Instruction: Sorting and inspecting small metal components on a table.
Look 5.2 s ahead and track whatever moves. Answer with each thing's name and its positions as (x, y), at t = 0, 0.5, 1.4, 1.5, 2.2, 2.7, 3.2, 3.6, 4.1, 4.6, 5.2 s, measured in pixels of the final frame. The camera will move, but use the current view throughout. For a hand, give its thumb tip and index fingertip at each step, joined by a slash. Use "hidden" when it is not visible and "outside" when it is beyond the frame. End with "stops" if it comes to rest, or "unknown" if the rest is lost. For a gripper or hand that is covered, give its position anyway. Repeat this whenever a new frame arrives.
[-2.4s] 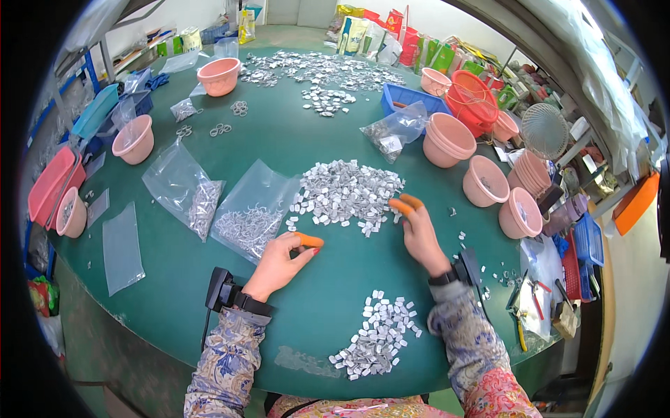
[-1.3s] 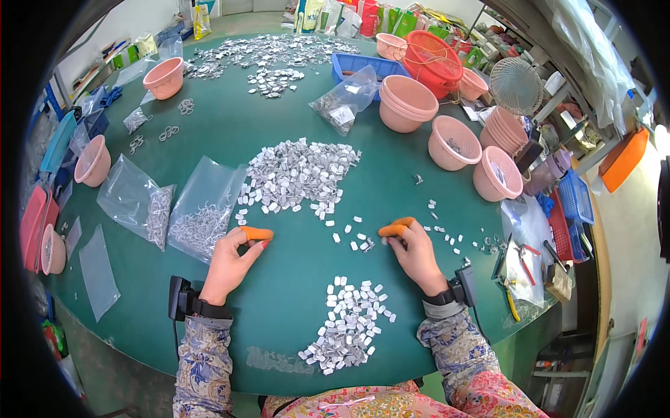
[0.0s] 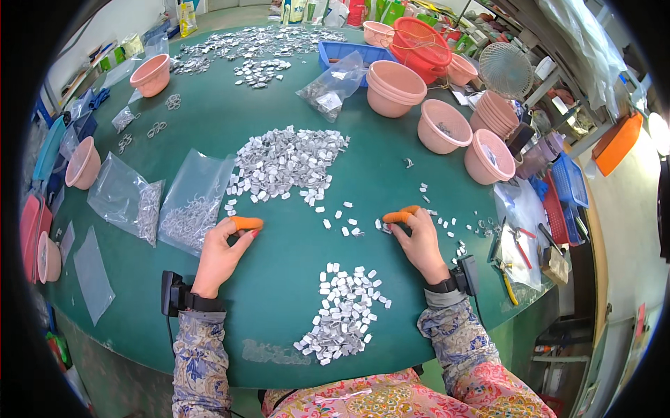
small silver metal piece: (353, 222) (353, 222) (353, 222) (353, 222) (353, 222) (353, 222) (353, 222) (353, 222) (353, 222) (358, 263) hidden
right hand: (394, 227)/(390, 216) (406, 251)/(390, 240) (402, 262)/(378, 256) (405, 247)/(382, 233) (374, 241)/(369, 230) (380, 255)/(358, 253) (376, 240)/(365, 230) (375, 234)/(361, 227) (421, 220)/(413, 211) (375, 256)/(359, 249) (383, 221)/(370, 212)

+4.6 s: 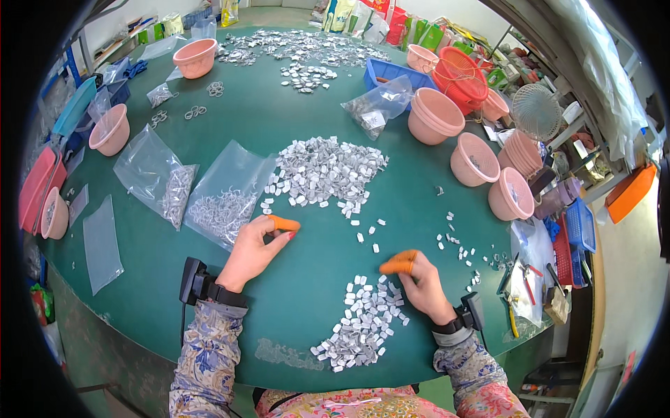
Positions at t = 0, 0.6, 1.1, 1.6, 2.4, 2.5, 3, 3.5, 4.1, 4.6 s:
small silver metal piece: (372, 230) (372, 230) (372, 230) (371, 254) hidden hidden hidden hidden hidden hidden
right hand: (397, 273)/(383, 264) (409, 241)/(398, 231) (402, 241)/(382, 229) (400, 245)/(376, 233) (369, 231)/(359, 219) (370, 235)/(361, 223) (386, 247)/(376, 237) (357, 229)/(349, 211) (419, 240)/(416, 227) (411, 236)/(409, 224)

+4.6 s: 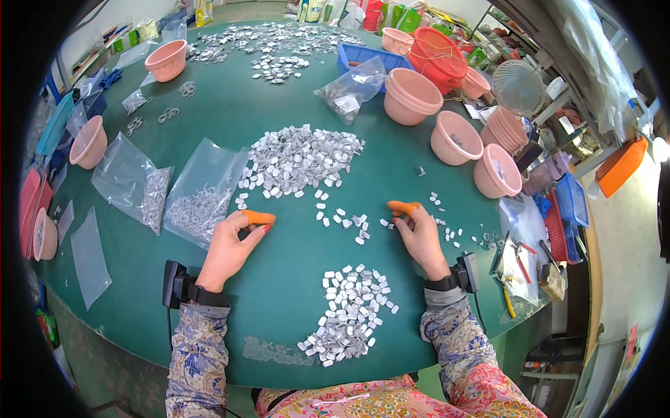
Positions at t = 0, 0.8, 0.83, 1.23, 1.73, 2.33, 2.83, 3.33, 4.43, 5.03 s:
right hand: (395, 221)/(391, 209) (387, 255)/(381, 244) (389, 252)/(381, 239) (380, 253)/(369, 243) (406, 237)/(395, 227) (391, 246)/(367, 240) (400, 244)/(378, 235) (424, 231)/(406, 220) (381, 238)/(376, 224) (369, 232)/(358, 223)

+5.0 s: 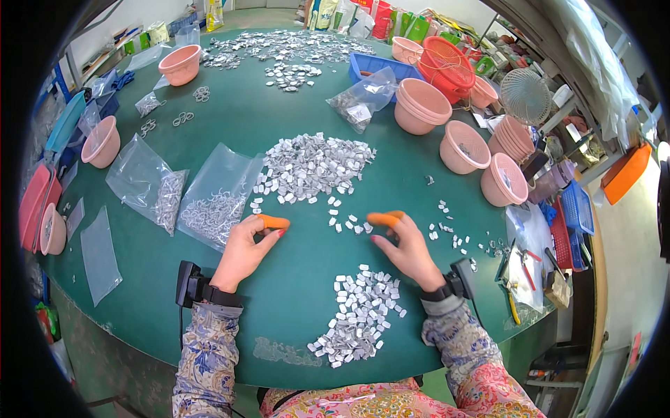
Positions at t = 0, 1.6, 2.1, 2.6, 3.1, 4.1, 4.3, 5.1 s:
right hand: (379, 238)/(368, 229) (408, 252)/(390, 240) (432, 239)/(416, 223) (370, 231)/(365, 219) (383, 235)/(387, 221) (412, 240)/(407, 230) (415, 244)/(402, 234) (391, 246)/(370, 237)

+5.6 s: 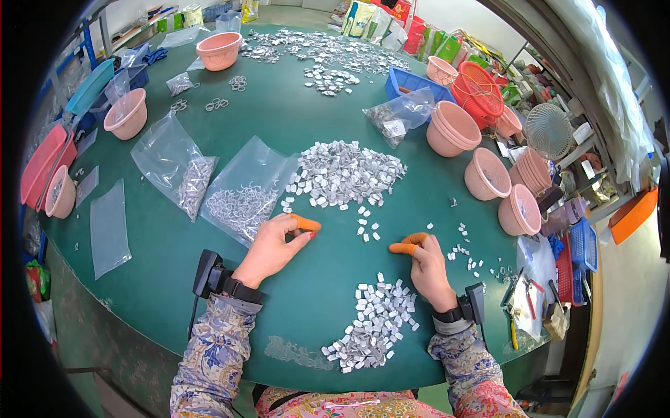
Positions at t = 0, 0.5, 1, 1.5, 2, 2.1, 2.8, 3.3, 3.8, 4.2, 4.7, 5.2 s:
right hand: (416, 253)/(394, 237) (414, 268)/(390, 254) (397, 253)/(371, 241) (400, 247)/(371, 235) (392, 237)/(365, 220) (396, 246)/(368, 233) (391, 246)/(392, 229) (400, 269)/(385, 261) (399, 217)/(378, 203) (393, 211)/(396, 186) (446, 214)/(456, 202) (395, 244)/(387, 229)

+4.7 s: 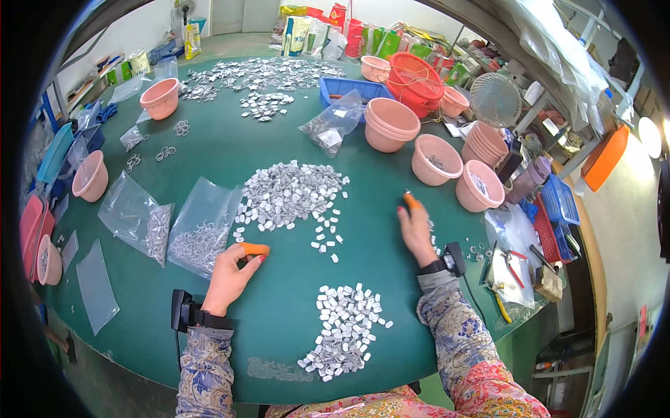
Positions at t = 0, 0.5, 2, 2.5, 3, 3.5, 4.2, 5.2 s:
right hand: (399, 209)/(406, 194) (350, 251)/(339, 237) (380, 263)/(376, 252) (386, 268)/(374, 259) (374, 271)/(353, 263) (350, 262)/(343, 253) (332, 249)/(328, 237) (361, 239)/(353, 231)

